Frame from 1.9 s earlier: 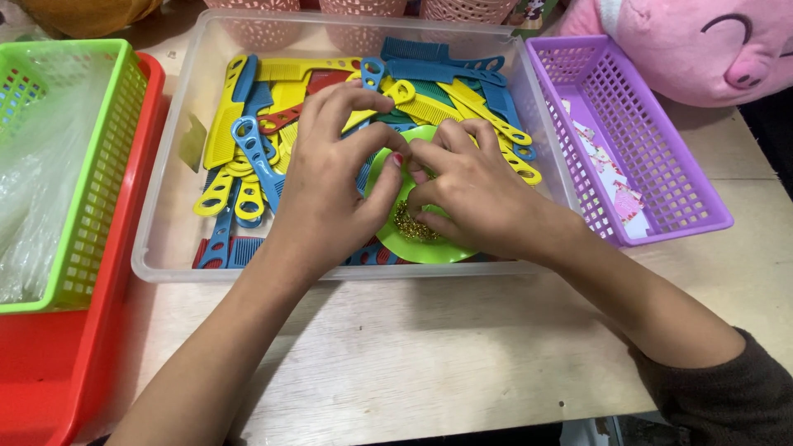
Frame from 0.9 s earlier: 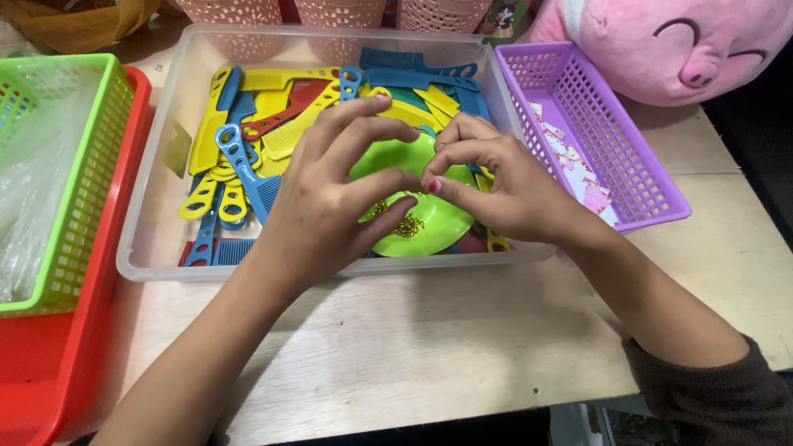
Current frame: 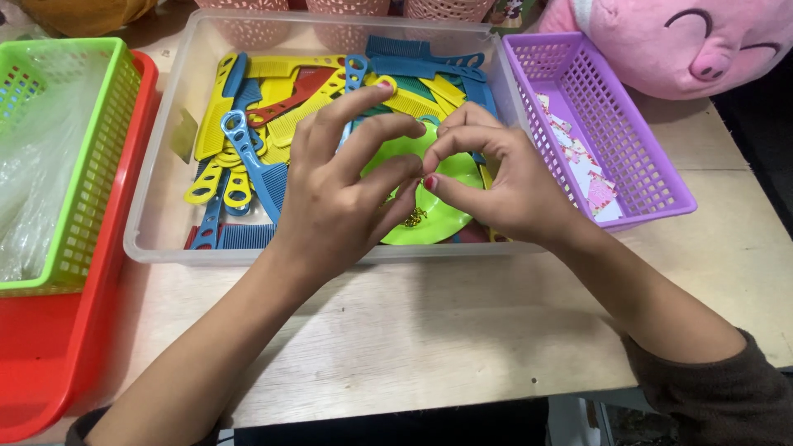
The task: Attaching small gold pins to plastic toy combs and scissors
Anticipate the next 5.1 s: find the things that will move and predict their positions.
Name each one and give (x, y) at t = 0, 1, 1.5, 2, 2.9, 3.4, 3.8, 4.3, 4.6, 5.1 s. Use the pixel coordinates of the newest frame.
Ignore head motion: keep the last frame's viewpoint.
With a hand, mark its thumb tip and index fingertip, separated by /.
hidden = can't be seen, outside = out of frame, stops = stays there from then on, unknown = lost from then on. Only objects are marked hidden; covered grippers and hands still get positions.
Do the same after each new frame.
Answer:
small gold pin: (423, 180) (432, 177) (428, 179) (423, 181) (410, 178) (412, 188) (415, 194) (419, 188) (424, 178) (415, 189)
left hand: (425, 169)/(414, 171) (424, 164)/(421, 169) (429, 173)/(427, 175) (417, 185)/(414, 183) (407, 178)/(405, 175) (414, 186)/(404, 185) (418, 195)/(408, 197) (414, 190)/(415, 189) (420, 179)/(416, 178) (413, 191)/(411, 185)
right hand: (427, 177)/(426, 170) (436, 178)/(440, 184) (431, 187)/(445, 199) (430, 174)/(436, 176) (414, 172)/(413, 174) (417, 180)/(418, 181) (420, 190)/(424, 187) (428, 187)/(433, 183) (428, 175)/(436, 174) (415, 183)/(417, 183)

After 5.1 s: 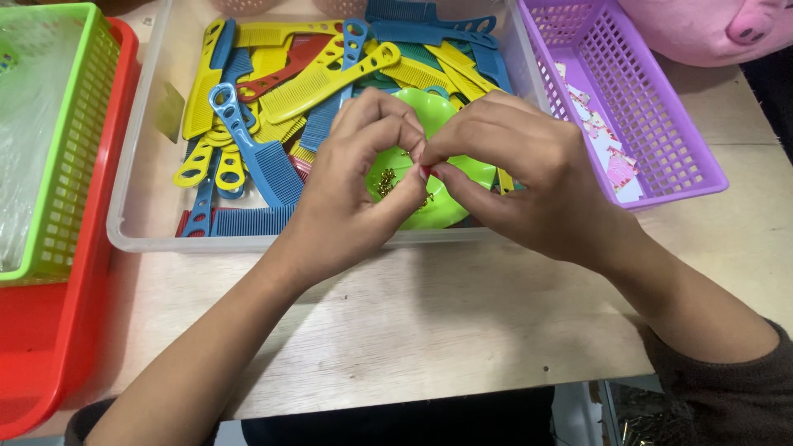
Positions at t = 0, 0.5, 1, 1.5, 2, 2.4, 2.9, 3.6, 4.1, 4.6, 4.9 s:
small gold pin: (424, 167) (437, 161) (447, 173) (455, 181) (452, 172) (458, 180) (463, 181) (464, 197) (444, 177) (443, 190) (429, 186)
left hand: (421, 170)/(420, 163) (429, 159)/(420, 158) (438, 171)/(433, 170) (452, 182)/(451, 188) (437, 158)/(428, 167) (436, 169)/(429, 174) (450, 179)/(443, 179) (457, 190)/(467, 212) (426, 176)/(422, 182) (439, 186)/(425, 190) (420, 176)/(425, 195)
right hand: (424, 160)/(426, 161) (447, 154)/(447, 156) (458, 157)/(457, 170) (459, 162)/(462, 177) (456, 165)/(458, 164) (458, 167)/(462, 172) (468, 162)/(471, 176) (473, 176)/(474, 190) (439, 175)/(464, 167) (443, 170)/(465, 188) (440, 177)/(444, 177)

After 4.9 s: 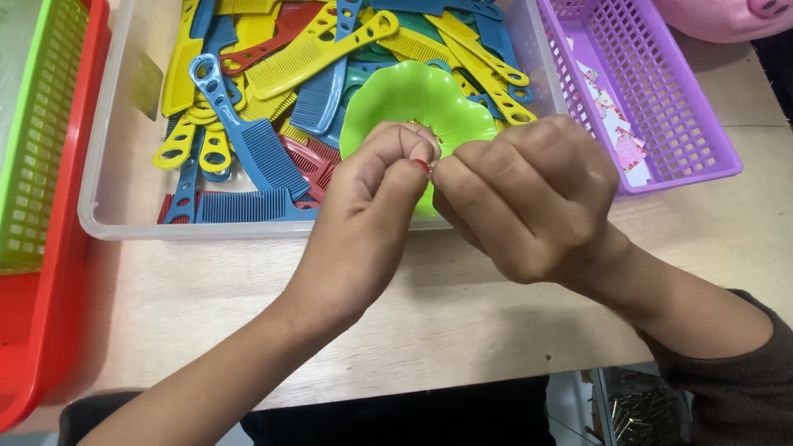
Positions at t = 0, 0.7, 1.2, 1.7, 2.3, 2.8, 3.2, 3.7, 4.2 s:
small gold pin: (430, 171) (418, 178) (441, 154) (447, 144) (452, 165) (448, 133) (435, 138) (451, 156) (456, 157)
left hand: (420, 160)/(425, 180) (415, 180)/(421, 178) (432, 146)/(440, 157) (441, 143)/(446, 151) (445, 160)/(451, 161) (445, 130)/(439, 133) (423, 137)/(425, 144) (438, 162)/(431, 172) (454, 168)/(447, 173)
right hand: (443, 161)/(446, 161) (432, 182)/(416, 166) (460, 158)/(449, 163) (452, 138)/(463, 136) (450, 142)/(459, 155) (455, 116)/(463, 120) (442, 126)/(450, 134) (463, 144)/(465, 160) (467, 153)/(467, 148)

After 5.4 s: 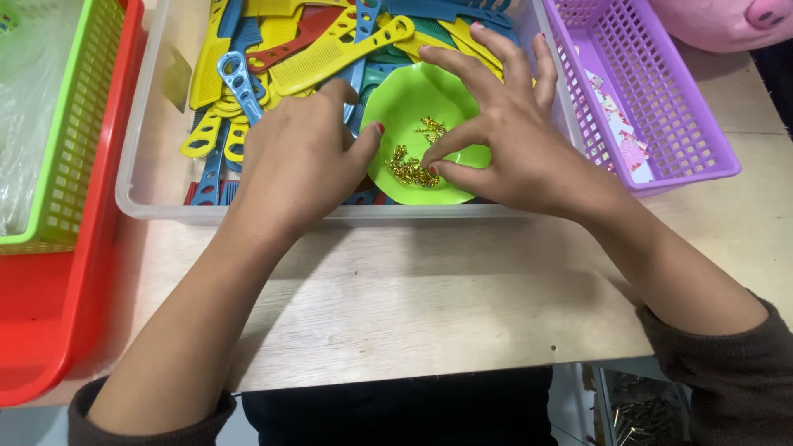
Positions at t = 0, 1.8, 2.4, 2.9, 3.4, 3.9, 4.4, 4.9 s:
green scalloped plastic bowl: (428, 135) (321, 8) outside outside outside stops
yellow plastic comb: hidden hidden hidden hidden hidden (475, 48) (481, 33) (466, 15)
right hand: (430, 167)/(423, 168) outside outside outside (439, 60)/(434, 21) (499, 106)/(512, 76) (521, 40)/(528, 48) (546, 18)/(539, 30)

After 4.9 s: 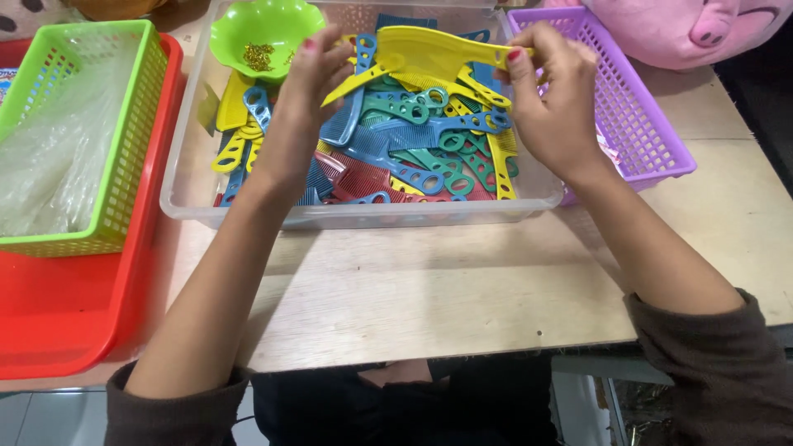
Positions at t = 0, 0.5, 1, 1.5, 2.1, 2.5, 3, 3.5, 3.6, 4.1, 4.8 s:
yellow plastic comb: (446, 52) (419, 56) (412, 69) (406, 84) (397, 80) (397, 84) (386, 94) (369, 93) (368, 92) (379, 31) (357, 54)
left hand: (303, 47)/(341, 28) outside/(394, 7) outside/(391, 29) (278, 15)/(380, 40) (287, 31)/(368, 35) (311, 41)/(349, 39) (289, 62)/(295, 21) (210, 24)/outside (229, 27)/(270, 2) (302, 40)/(310, 23) (383, 93)/(386, 93)
right hand: (509, 52)/(505, 61) (483, 42)/(481, 22) (501, 46)/(466, 42) (498, 58)/(477, 64) (500, 56)/(476, 74) (490, 66)/(473, 75) (473, 78)/(455, 64) (457, 85)/(458, 78) (456, 86)/(458, 77) (455, 90)/(469, 80) (426, 149)/(430, 135)

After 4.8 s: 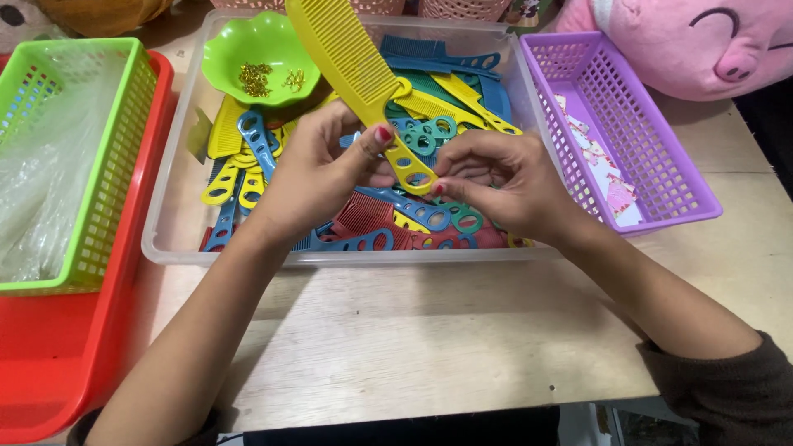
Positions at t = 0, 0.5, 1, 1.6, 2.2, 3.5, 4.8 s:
yellow plastic comb: (362, 87) (364, 88) (362, 86) (350, 81) (390, 101) (379, 101) (423, 136)
small gold pin: hidden hidden (435, 186) (444, 164) (446, 166) (456, 166) (462, 186)
left hand: (389, 131)/(392, 128) (388, 130)/(391, 129) (385, 129)/(391, 127) (387, 121)/(395, 116) (409, 148)/(414, 149) (411, 149)/(419, 146) (431, 178)/(433, 174)
right hand: (434, 189)/(438, 176) (432, 193)/(445, 173) (439, 187)/(440, 179) (446, 170)/(446, 150) (455, 159)/(450, 163) (466, 165)/(436, 167) (468, 185)/(460, 182)

